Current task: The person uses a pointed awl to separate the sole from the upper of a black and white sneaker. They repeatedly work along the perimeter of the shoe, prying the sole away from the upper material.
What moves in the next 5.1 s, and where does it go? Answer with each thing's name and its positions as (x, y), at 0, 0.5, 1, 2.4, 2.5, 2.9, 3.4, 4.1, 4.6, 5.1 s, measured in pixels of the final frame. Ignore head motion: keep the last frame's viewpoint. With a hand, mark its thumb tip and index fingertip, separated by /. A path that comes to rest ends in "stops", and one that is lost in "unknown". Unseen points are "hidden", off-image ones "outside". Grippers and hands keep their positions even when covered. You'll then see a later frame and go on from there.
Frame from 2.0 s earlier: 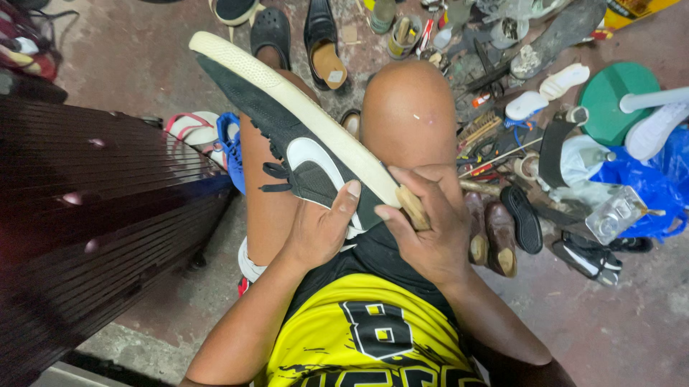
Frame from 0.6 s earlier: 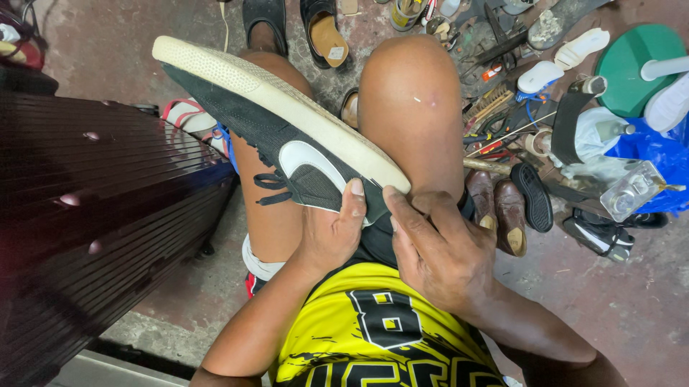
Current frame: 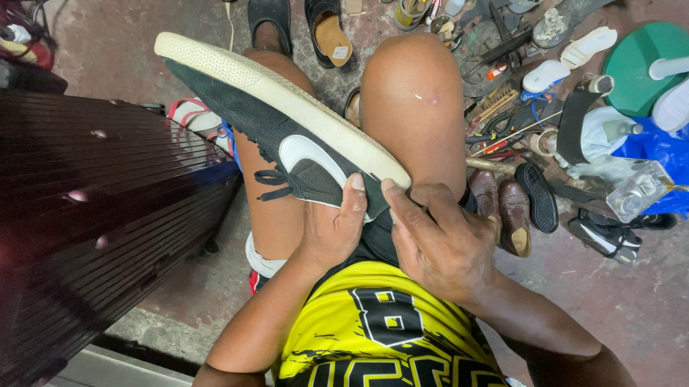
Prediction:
awl with wooden handle: (402, 196) (400, 195) (398, 193) (399, 196) (399, 195) (398, 195) (396, 194) (392, 190) stops
right hand: (399, 213)/(390, 183) (398, 211)/(387, 182) (394, 211)/(384, 180) (389, 208)/(387, 184) (390, 207)/(387, 183) (390, 206)/(385, 180) (386, 205)/(383, 181) (384, 202)/(377, 177) (383, 201)/(377, 176) (378, 197)/(374, 173)

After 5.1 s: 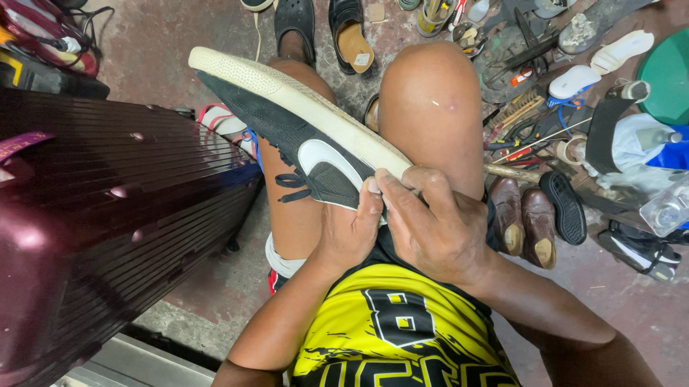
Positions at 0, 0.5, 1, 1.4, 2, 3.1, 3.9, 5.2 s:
left hand: (375, 186)/(382, 175) (375, 187)/(380, 169) (375, 188)/(385, 172) (375, 191)/(386, 176) (373, 190)/(386, 175) (370, 197)/(383, 177) (362, 196)/(382, 173) (362, 196)/(380, 166)
right hand: (389, 197)/(385, 174) (400, 207)/(389, 175) (390, 199)/(386, 174) (390, 197)/(384, 171) (385, 196)/(379, 167) (387, 195)/(382, 174) (384, 200)/(377, 172) (375, 194)/(369, 162)

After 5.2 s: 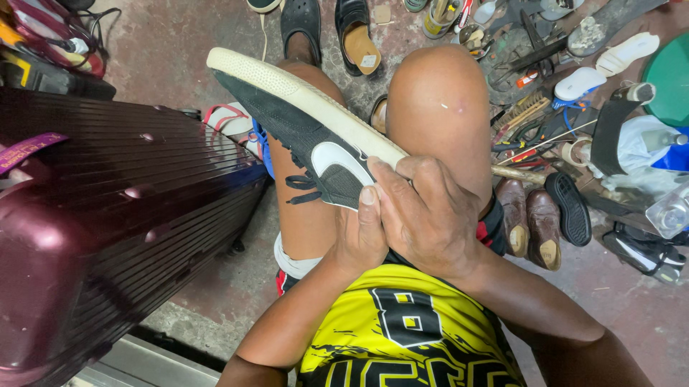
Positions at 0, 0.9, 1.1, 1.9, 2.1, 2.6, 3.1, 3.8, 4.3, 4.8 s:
black and white sneaker: (315, 139) (326, 135) (327, 146) (367, 204) (394, 185) (426, 155) (416, 112) (381, 82) (383, 93) (318, 85)
awl with wooden handle: hidden (440, 161) (481, 147) (514, 132) (527, 105) (527, 27) outside outside outside (383, 87)
left hand: (368, 194)/(385, 165) (368, 188)/(370, 148) (372, 195)/(381, 157) (458, 289)/(444, 232) (387, 270)/(378, 255) (404, 183)/(380, 171) (369, 153)/(356, 149) (333, 140)/(325, 140) (326, 102)/(312, 48) (259, 80)/(284, 56)
right hand: (382, 192)/(376, 160) (438, 168)/(426, 139) (485, 151)/(468, 137) (469, 170)/(491, 128) (474, 150)/(500, 104) (468, 94)/(493, 37) (393, 61)/(415, 5) (335, 31)/outside (332, 56)/(304, 4) unknown

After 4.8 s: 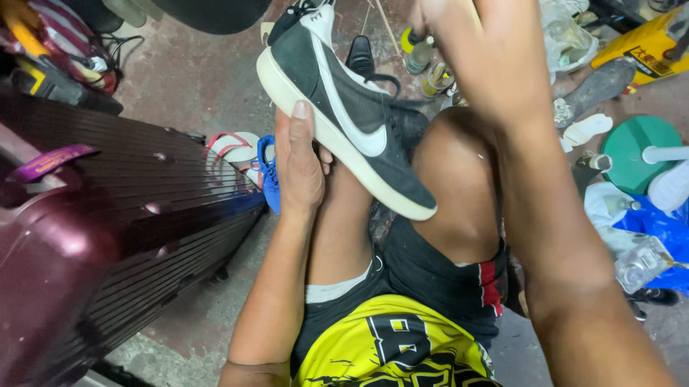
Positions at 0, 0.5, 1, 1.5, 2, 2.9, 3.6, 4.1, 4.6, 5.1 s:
black and white sneaker: (344, 118) (341, 133) (332, 139) (313, 142) stops
awl with wooden handle: (403, 127) (454, 208) (459, 209) (411, 216) (409, 215) (408, 212) stops
left hand: (297, 108)/(316, 91) (302, 134)/(305, 115) (316, 160)/(303, 136) (293, 167)/(286, 156) (281, 160)/(285, 144) (283, 164)/(284, 144) (285, 168)/(284, 152) stops

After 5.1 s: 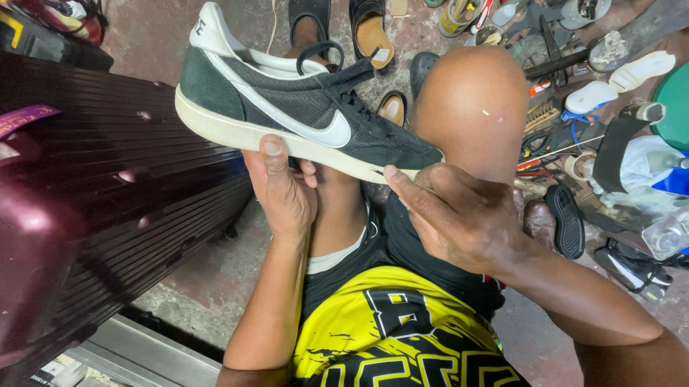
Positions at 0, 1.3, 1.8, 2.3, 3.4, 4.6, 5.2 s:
left hand: (268, 140)/(271, 119) (232, 136)/(219, 93) (232, 134)/(194, 85) (229, 134)/(188, 93) (236, 139)/(190, 96) (243, 136)/(196, 96) (245, 136)/(198, 95)
right hand: (412, 200)/(389, 169) (413, 210)/(399, 182) (409, 202)/(394, 178) (406, 199)/(387, 176) (401, 200)/(378, 172) (393, 198)/(373, 167) (389, 196)/(368, 165)

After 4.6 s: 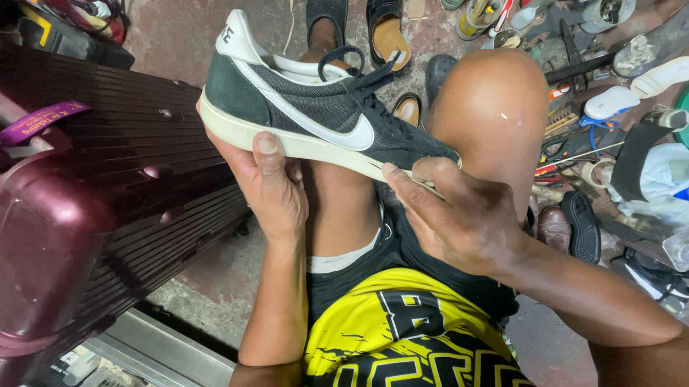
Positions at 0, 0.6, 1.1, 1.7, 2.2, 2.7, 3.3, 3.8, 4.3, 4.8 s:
awl with wooden handle: (411, 181) (410, 178) (407, 176) (400, 174) (408, 179) (402, 175) (394, 171) (391, 171) (394, 172) (387, 169)
right hand: (407, 200)/(388, 168) (402, 197)/(384, 166) (400, 197)/(380, 165) (393, 195)/(373, 164) (408, 208)/(385, 171) (395, 195)/(378, 168) (387, 189)/(370, 164) (382, 188)/(366, 163) (385, 186)/(368, 162) (378, 185)/(360, 159)

